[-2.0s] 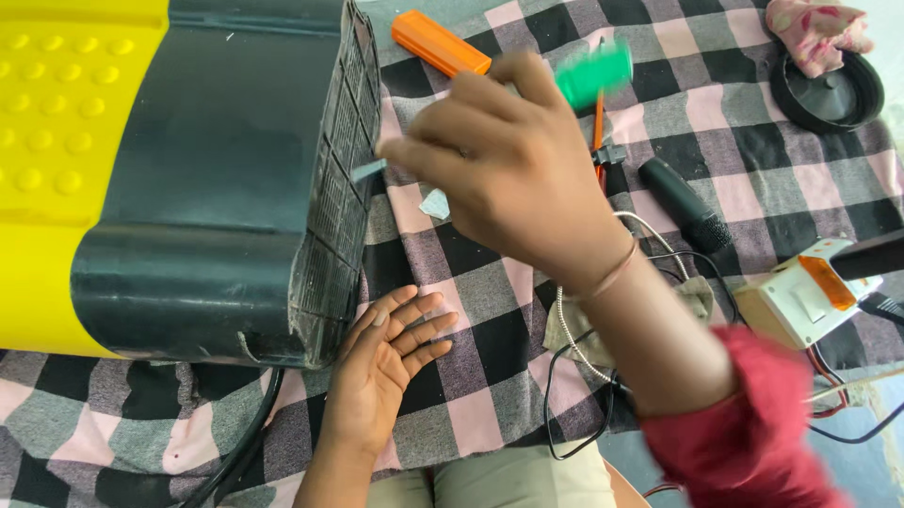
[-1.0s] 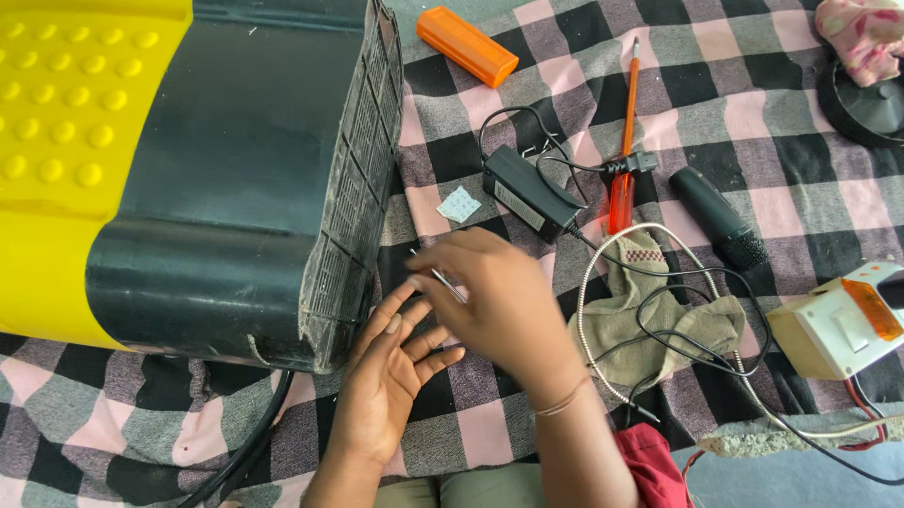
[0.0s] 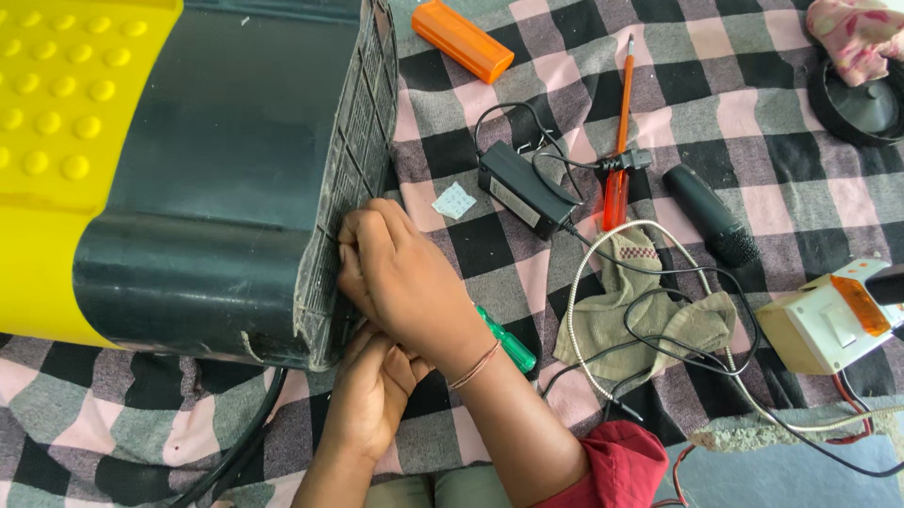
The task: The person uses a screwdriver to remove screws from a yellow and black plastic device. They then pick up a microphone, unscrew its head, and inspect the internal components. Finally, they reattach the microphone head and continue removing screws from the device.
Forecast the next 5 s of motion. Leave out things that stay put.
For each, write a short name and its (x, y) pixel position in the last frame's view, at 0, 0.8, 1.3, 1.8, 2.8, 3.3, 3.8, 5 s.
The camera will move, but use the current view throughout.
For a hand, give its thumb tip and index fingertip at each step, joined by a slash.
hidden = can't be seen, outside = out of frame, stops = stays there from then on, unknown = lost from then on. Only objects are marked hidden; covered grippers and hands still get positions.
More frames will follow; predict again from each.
green-handled screwdriver: (484, 319) (484, 319) (484, 319) (484, 319) (479, 233) (433, 215) (410, 216) (401, 224)
left hand: (392, 325)/(412, 309) (397, 319)/(432, 293) (400, 316)/(434, 292) (398, 322)/(433, 295) (409, 295)/(383, 244) (379, 223)/(376, 180) (374, 231)/(390, 195) (381, 261)/(398, 222)
right hand: (342, 259)/(354, 237) (356, 140)/(369, 99) (363, 140)/(375, 125) (430, 248)/(451, 244) (483, 246)/(463, 214) (451, 230)/(433, 202) (426, 228)/(411, 208) (407, 229)/(393, 211)

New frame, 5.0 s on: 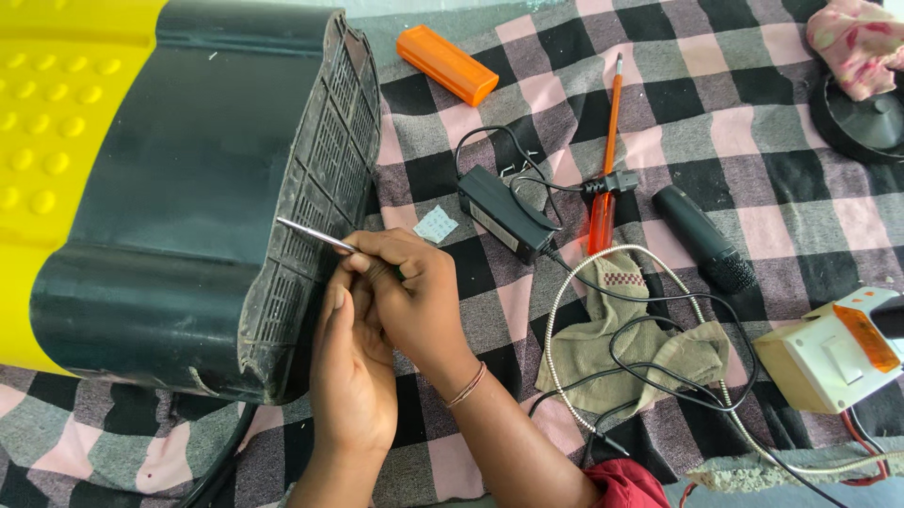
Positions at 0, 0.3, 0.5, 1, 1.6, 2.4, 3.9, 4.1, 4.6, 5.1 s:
green-handled screwdriver: (360, 254) (360, 254) (363, 255) (380, 229) (398, 209) (356, 249) (442, 185) (433, 187) (437, 172) (451, 137)
left hand: (333, 295)/(360, 251) (339, 293)/(360, 250) (395, 316)/(379, 256) (262, 258)/(230, 191) (265, 266)/(231, 198) (263, 211)/(180, 123) (270, 172)/(154, 80) (272, 172)/(126, 71) (208, 113)/(90, 36) (199, 117)/(97, 52)
right hand: (365, 260)/(349, 242) (358, 262)/(345, 247) (366, 265)/(349, 248) (383, 226)/(373, 216) (396, 215)/(382, 178) (373, 237)/(382, 197) (405, 140)/(401, 181) (392, 145)/(393, 183) (347, 105)/(345, 170) (408, 87)/(370, 142)

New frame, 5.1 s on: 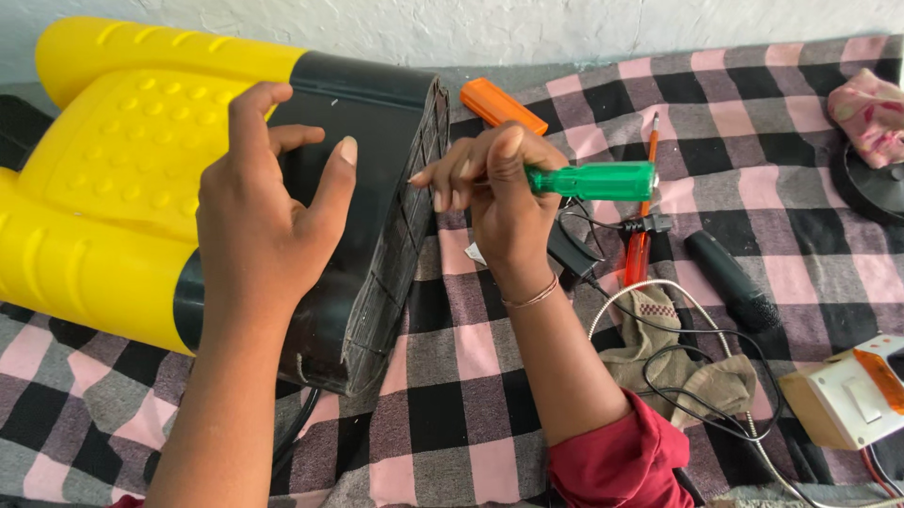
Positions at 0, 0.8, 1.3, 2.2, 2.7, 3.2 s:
green-handled screwdriver: (544, 181) (542, 188) (536, 121) (447, 76) (440, 162) (491, 278)
black vented base panel: (400, 240) (400, 240) (400, 240) (398, 278) (410, 289) (433, 272)
left hand: (345, 153)/(284, 105) (393, 215)/(357, 130) (392, 212)/(355, 130) (399, 250)/(375, 142) (410, 281)/(367, 128) (256, 325)/(264, 290)
right hand: (520, 144)/(474, 179) (548, 138)/(490, 173) (504, 69)/(473, 134) (383, 51)/(418, 129) (421, 181)/(444, 197) (452, 246)/(462, 277)

